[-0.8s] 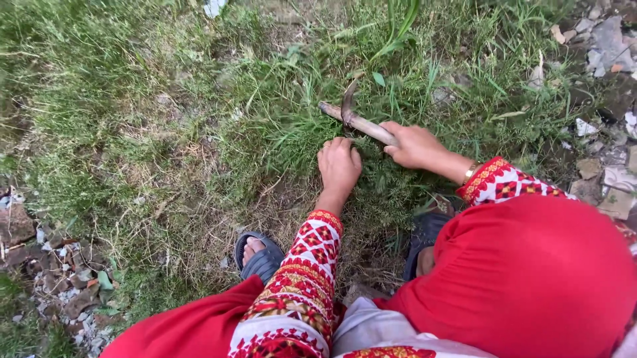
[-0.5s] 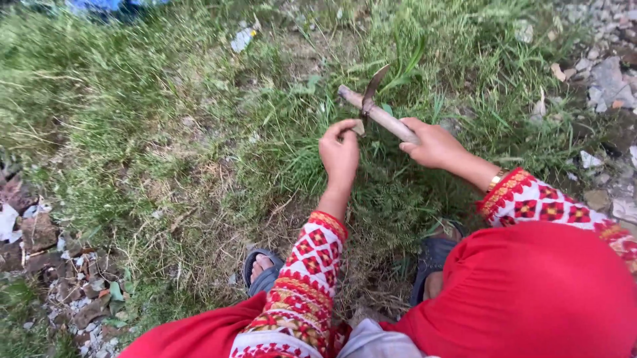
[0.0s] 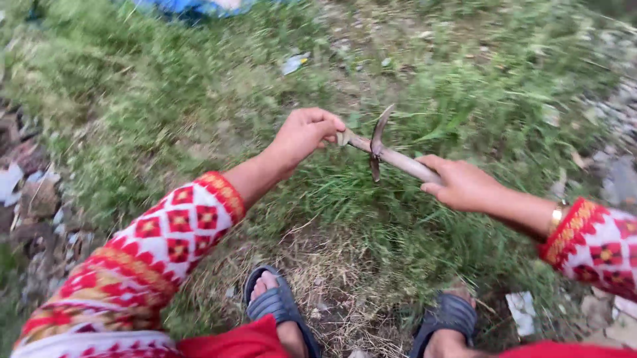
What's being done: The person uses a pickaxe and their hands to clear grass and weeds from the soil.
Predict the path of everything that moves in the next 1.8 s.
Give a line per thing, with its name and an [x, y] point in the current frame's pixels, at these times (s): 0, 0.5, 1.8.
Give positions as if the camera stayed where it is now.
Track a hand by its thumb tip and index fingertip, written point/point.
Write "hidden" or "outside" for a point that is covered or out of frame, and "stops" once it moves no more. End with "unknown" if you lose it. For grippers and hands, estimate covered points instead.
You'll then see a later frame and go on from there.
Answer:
small pickaxe with wooden handle: [398, 161] [304, 205] [427, 138]
small flat beige stone: [341, 138] [129, 241] hidden
left hand: [335, 123]/[343, 127] [115, 244]/[121, 239] [152, 188]/[151, 185]
right hand: [423, 189]/[417, 159] [321, 232]/[314, 211] [425, 163]/[427, 136]

